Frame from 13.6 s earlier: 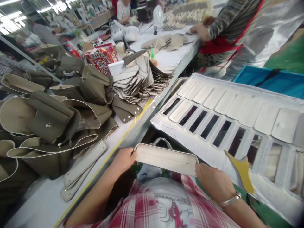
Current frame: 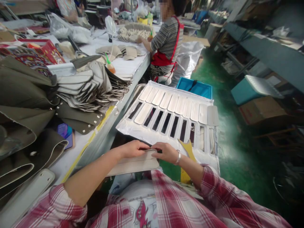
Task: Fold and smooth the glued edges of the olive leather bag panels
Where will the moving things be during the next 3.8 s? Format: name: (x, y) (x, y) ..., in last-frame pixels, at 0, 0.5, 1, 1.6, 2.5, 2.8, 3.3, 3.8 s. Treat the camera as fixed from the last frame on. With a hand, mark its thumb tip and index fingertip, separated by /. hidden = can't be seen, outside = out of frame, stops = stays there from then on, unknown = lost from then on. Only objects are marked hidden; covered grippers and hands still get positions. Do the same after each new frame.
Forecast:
left hand: (144, 153)/(153, 150) (144, 156)/(151, 153) (135, 157)/(143, 153) (113, 158)/(123, 152) (126, 166)/(131, 157) (147, 173)/(147, 172) (146, 169)/(145, 172) (145, 167)/(145, 170)
right hand: (153, 154)/(151, 148) (153, 148)/(152, 152) (149, 153)/(145, 150) (130, 152)/(125, 151) (148, 150)/(144, 147) (158, 175)/(156, 170) (155, 170)/(157, 174) (154, 170)/(161, 178)

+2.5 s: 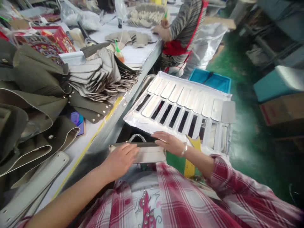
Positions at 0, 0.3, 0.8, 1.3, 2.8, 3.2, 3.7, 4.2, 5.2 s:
olive leather bag with cream base panel: (139, 153) (137, 156) (137, 156) (137, 154) (133, 149) (131, 148) (129, 146) (128, 146) (140, 154)
left hand: (133, 156)/(139, 149) (154, 165)/(154, 164) (153, 162)/(152, 164) (153, 159)/(152, 163) (130, 156)/(130, 153) (119, 155)/(119, 157) (113, 153)/(114, 151) (105, 154)/(105, 148) (114, 159)/(104, 149)
right hand: (157, 144)/(152, 139) (166, 168)/(163, 164) (162, 163)/(164, 168) (161, 163)/(167, 172) (139, 153)/(135, 163) (131, 152)/(128, 163) (119, 151)/(116, 163) (111, 151)/(107, 163) (189, 151)/(185, 160)

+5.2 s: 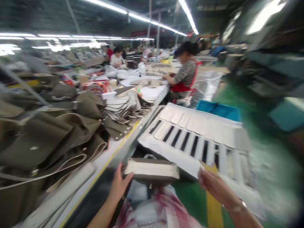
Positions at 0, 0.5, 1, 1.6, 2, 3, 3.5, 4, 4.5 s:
yellow plastic scraper tool: (210, 170) (210, 168) (209, 166) (184, 179) (184, 181) (182, 179) (180, 176) (179, 177) (179, 179)
left hand: (130, 172)/(122, 162) (159, 184)/(158, 163) (173, 186)/(171, 160) (168, 176)/(173, 161) (171, 147)/(175, 157) (170, 159)/(168, 164) (169, 161)/(169, 168) (172, 161)/(169, 170) (174, 166)/(173, 160)

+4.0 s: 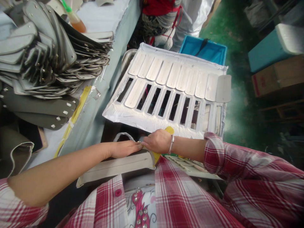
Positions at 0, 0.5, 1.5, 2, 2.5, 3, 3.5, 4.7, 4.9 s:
olive leather bag with cream base panel: (116, 168) (121, 166) (115, 166) (113, 164) (109, 163) (111, 164) (113, 167) (111, 162) (111, 161)
yellow plastic scraper tool: (159, 145) (163, 152) (164, 134) (149, 126) (152, 131) (156, 137) (165, 174) (156, 166) (156, 165)
left hand: (144, 146)/(143, 154) (146, 156)/(148, 141) (151, 172)/(148, 150) (149, 171)/(146, 149) (148, 168)/(145, 147) (147, 171)/(141, 145) (149, 168)/(147, 143) (144, 165)/(150, 141) (141, 167)/(149, 144)
right hand: (142, 143)/(148, 143) (154, 139)/(156, 142) (154, 128)/(152, 129) (142, 124)/(146, 120) unknown

